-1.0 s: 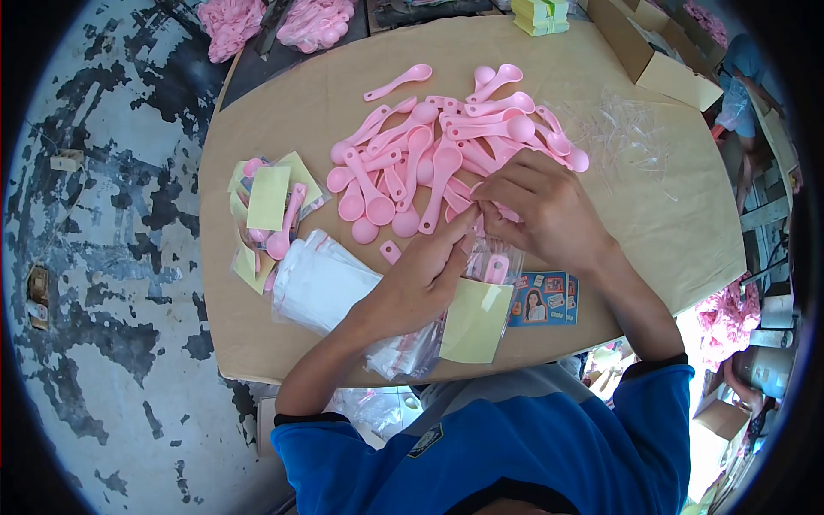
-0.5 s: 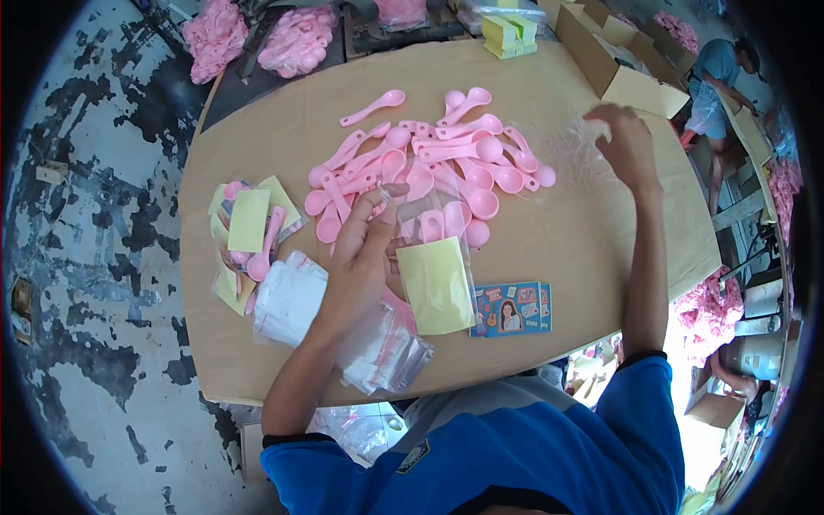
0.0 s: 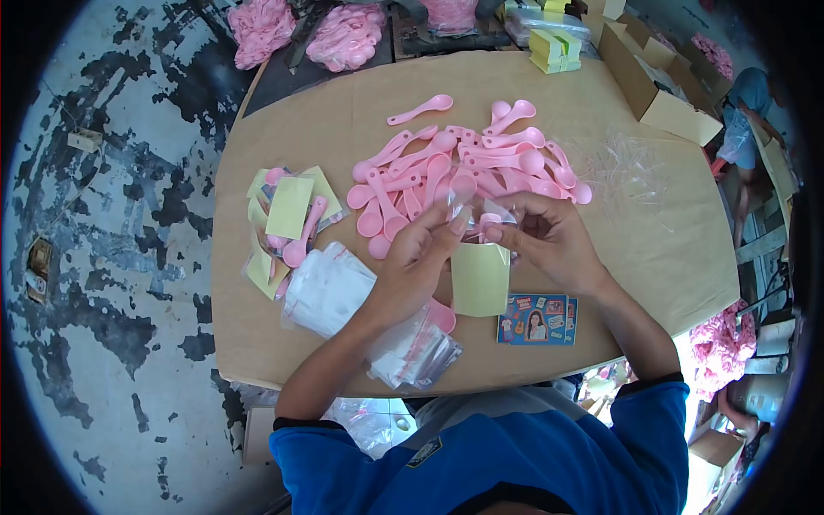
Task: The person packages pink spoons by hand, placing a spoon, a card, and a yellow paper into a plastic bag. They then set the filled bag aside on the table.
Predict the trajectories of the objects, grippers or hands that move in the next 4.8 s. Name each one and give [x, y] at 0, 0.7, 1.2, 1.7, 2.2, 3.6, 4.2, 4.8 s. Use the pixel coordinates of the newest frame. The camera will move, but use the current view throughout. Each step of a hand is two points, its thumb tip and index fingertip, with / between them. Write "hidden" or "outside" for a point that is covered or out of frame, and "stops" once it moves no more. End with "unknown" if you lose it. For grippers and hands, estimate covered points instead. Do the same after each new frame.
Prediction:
filled clear bag with yellow card and pink spoon: [480, 260] [480, 262] [479, 271] [476, 275] [475, 283] [300, 208] stops
clear plastic bag: hidden hidden hidden hidden hidden [349, 316] [429, 236] [394, 196]
blue printed picture card: [533, 319] [533, 319] [533, 319] [533, 319] [533, 319] [533, 319] [533, 319] [528, 301]
left hand: [458, 221]/[470, 197] [464, 231]/[480, 212] [451, 230]/[472, 221] [442, 228]/[463, 222] [442, 244]/[462, 250] [342, 294]/[359, 273] [429, 268]/[444, 255] [430, 202]/[420, 178]
right hand: [492, 234]/[482, 211] [501, 230]/[487, 216] [525, 233]/[502, 214] [536, 246]/[508, 238] [540, 250]/[513, 248] [397, 301]/[412, 295] [472, 215]/[465, 226] [539, 285]/[536, 277]

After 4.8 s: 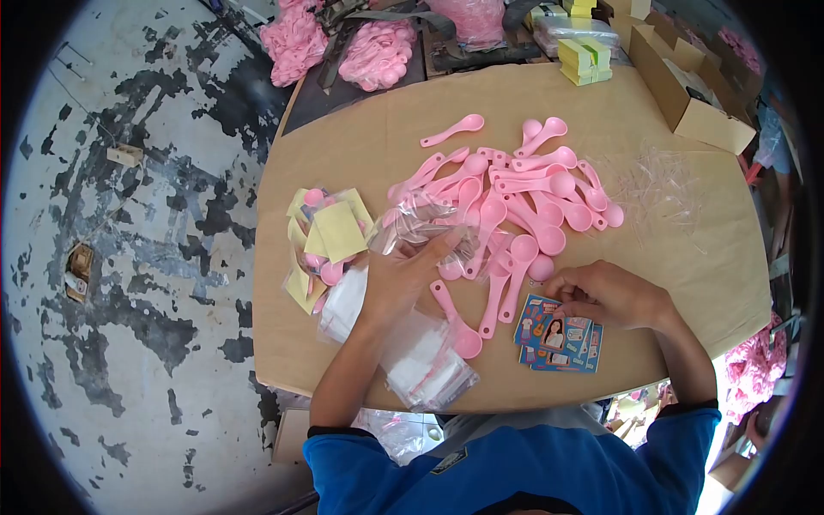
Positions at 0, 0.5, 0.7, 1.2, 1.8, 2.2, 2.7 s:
clear plastic bag: [420, 227] [420, 232] [415, 236] [456, 249] [487, 300] [426, 263] [417, 241]
blue printed picture card: [552, 327] [522, 258] [507, 265] [484, 253] [460, 296] [393, 260] [387, 243]
left hand: [454, 233]/[446, 208] [444, 233]/[441, 206] [458, 239]/[453, 209] [496, 270]/[495, 248] [514, 328]/[518, 277] [456, 269]/[432, 229] [440, 248]/[414, 205]
right hand: [561, 314]/[560, 306] [538, 258]/[531, 249] [525, 273]/[515, 260] [522, 276]/[507, 263] [508, 295]/[509, 284] [550, 237]/[541, 227] [544, 193]/[539, 174]

